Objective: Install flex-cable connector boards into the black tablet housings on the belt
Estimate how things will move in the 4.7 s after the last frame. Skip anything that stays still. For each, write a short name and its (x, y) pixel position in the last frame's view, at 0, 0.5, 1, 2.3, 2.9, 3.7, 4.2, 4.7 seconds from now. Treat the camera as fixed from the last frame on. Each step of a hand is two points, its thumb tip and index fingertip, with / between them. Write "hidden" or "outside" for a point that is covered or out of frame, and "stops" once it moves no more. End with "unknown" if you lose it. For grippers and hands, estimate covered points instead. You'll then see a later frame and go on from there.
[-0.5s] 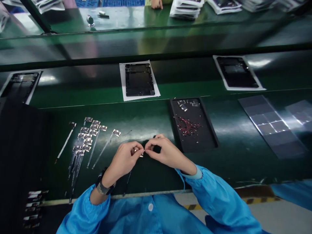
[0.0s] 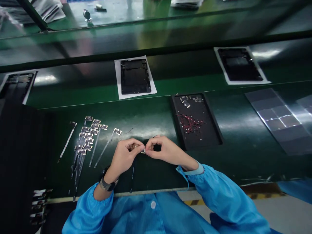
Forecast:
black tablet housing on white sheet: (135, 76) (135, 76) (135, 76) (135, 76) (135, 76) (97, 80) (95, 83) (90, 82)
flex cable with connector board: (134, 169) (134, 169) (133, 170) (133, 171) (135, 170) (115, 149) (112, 145) (102, 131)
left hand: (144, 146)/(144, 149) (144, 146)/(144, 149) (144, 146)/(146, 150) (144, 146)/(146, 150) (146, 148)/(146, 152) (106, 125)/(109, 128) (97, 124)/(100, 122) (81, 127)/(77, 121)
right hand: (145, 152)/(146, 154) (146, 152)/(147, 154) (145, 152)/(146, 154) (145, 151)/(146, 154) (144, 152)/(145, 155) (112, 82)/(118, 81) (109, 80)/(116, 79) (98, 69)/(104, 70)

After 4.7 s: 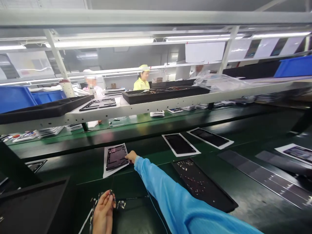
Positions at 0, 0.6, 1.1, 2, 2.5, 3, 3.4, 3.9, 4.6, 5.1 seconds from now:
black tablet housing on white sheet: (117, 157) (160, 206) (158, 208) (157, 205) stops
flex cable with connector board: (128, 199) (140, 196) (151, 182) (161, 194) (165, 196) (165, 196) (167, 196) (169, 197) stops
left hand: (113, 194)/(109, 189) (122, 196)/(116, 188) (142, 202)/(136, 199) (161, 219)/(153, 215) (167, 224)/(159, 219) (169, 223)/(161, 219) (171, 223)/(168, 222) (174, 224)/(172, 226) (173, 227)/(172, 230) (175, 228)/(173, 233)
right hand: (122, 149)/(124, 149) (178, 214)/(179, 217) (172, 216)/(174, 221) (175, 221)/(172, 225) (178, 227)/(177, 233) (177, 225)/(176, 231) (176, 226)/(177, 232) (177, 231)/outside outside outside

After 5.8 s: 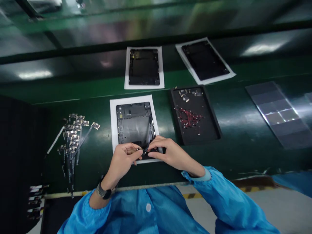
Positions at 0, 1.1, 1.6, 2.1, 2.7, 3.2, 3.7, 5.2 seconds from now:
black tablet housing on white sheet: (136, 129) (138, 128) (111, 79) (50, 76) stops
black tablet housing on white sheet: (144, 67) hidden (148, 99) (142, 124) (140, 127) stops
flex cable with connector board: (148, 135) (137, 132) (115, 74) (86, 69) stops
flex cable with connector board: (85, 138) (85, 138) (85, 138) (85, 138) (72, 146) (123, 118) (151, 131) (153, 131)
left hand: (144, 151)/(143, 152) (125, 99)/(123, 99) (105, 58)/(103, 55) (97, 101)/(100, 98) (74, 128)/(73, 126) (112, 139)/(109, 136) (145, 141)/(140, 140) (149, 148)/(144, 146)

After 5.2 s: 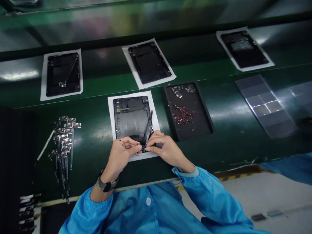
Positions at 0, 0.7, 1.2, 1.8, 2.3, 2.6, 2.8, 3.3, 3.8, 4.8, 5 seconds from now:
black tablet housing on white sheet: (133, 124) (133, 124) (137, 127) (109, 89) (102, 67) (78, 71) stops
black tablet housing on white sheet: (149, 62) (149, 62) (137, 64) (134, 91) (133, 120) (132, 131) (133, 129) stops
flex cable with connector board: (148, 129) (134, 131) (135, 129) (118, 96) (102, 66) (76, 73) stops
flex cable with connector board: (46, 145) (46, 145) (46, 145) hidden hidden hidden hidden (51, 133) outside (145, 130) (145, 130)
left hand: (144, 148)/(139, 146) (120, 125)/(121, 124) (115, 99)/(117, 101) (107, 56)/(105, 55) (85, 41)/(86, 43) (20, 75)/(29, 74) (42, 135)/(43, 126) (57, 127)/(54, 122) outside (142, 148)/(139, 146) (142, 149)/(139, 147)
right hand: (144, 146)/(146, 151) (162, 86)/(159, 87) (152, 60)/(156, 60) (150, 101)/(149, 109) unknown

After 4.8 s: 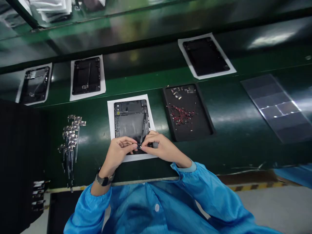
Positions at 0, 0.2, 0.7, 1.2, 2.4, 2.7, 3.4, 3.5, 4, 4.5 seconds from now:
black tablet housing on white sheet: (133, 125) (133, 125) (133, 125) (133, 125) (115, 74) (109, 75) (59, 83) stops
flex cable with connector board: (143, 129) (142, 128) (141, 129) (141, 131) (116, 74) (109, 76) (59, 85) stops
flex cable with connector board: hidden hidden hidden hidden hidden hidden (61, 163) (62, 162) (68, 165) (88, 177)
left hand: (139, 145)/(137, 143) (139, 146)/(137, 144) (139, 147)/(137, 145) (141, 147)/(137, 145) (112, 53)/(111, 54) unknown
right hand: (140, 147)/(142, 151) (140, 147)/(142, 151) (142, 147)/(142, 151) (138, 147)/(142, 149) (186, 103)/(182, 100) (182, 106)/(178, 102) (165, 109)/(169, 112) (166, 108)/(169, 112) (176, 104)/(176, 104) (140, 117)/(141, 116)

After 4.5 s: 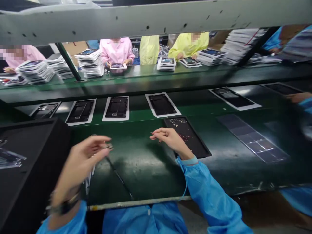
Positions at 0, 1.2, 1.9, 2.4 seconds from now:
flex cable with connector board: (118, 174) (139, 165) (136, 169) (137, 171)
left hand: (116, 149)/(118, 143) (140, 146)/(141, 149) (139, 151)/(140, 151) (140, 155)/(142, 154)
right hand: (154, 134)/(153, 135) (141, 147)/(139, 148) (142, 151)/(142, 154) (144, 155)/(143, 158)

